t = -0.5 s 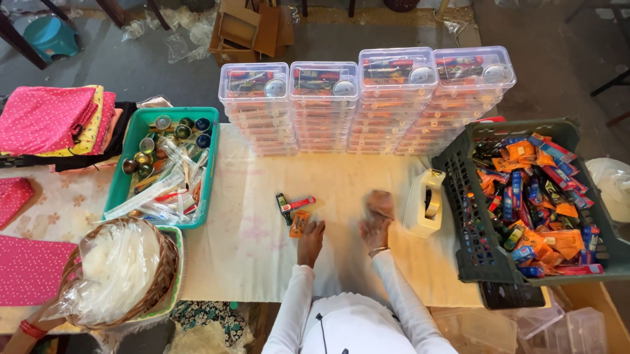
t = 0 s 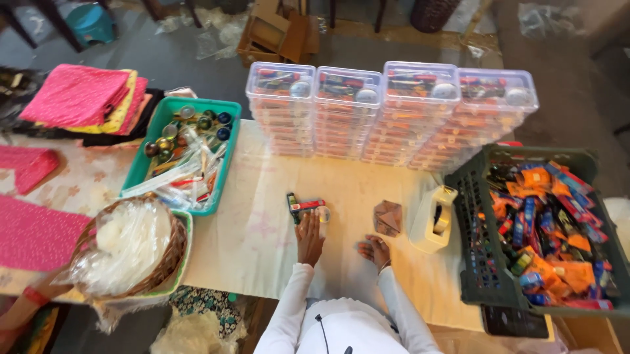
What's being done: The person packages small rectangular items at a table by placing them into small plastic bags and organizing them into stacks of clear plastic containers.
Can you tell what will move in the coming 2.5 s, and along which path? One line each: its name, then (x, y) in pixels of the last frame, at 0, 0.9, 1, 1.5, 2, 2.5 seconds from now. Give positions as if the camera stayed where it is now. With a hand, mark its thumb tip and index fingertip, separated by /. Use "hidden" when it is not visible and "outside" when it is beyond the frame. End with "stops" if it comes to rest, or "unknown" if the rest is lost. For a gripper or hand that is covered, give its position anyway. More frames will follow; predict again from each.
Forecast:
small clear plastic bag: hidden hidden (121, 248) (235, 208) (321, 219) (326, 247)
left hand: (325, 237)/(317, 213) (141, 248)/(134, 245) (139, 248)/(132, 242) (248, 243)/(247, 231) (312, 227)/(315, 222) (322, 228)/(324, 221)
right hand: (373, 237)/(367, 236) (375, 244)/(372, 240) (379, 245)/(377, 241) (371, 233)/(374, 230) (324, 234)/(329, 208) (337, 235)/(340, 234)

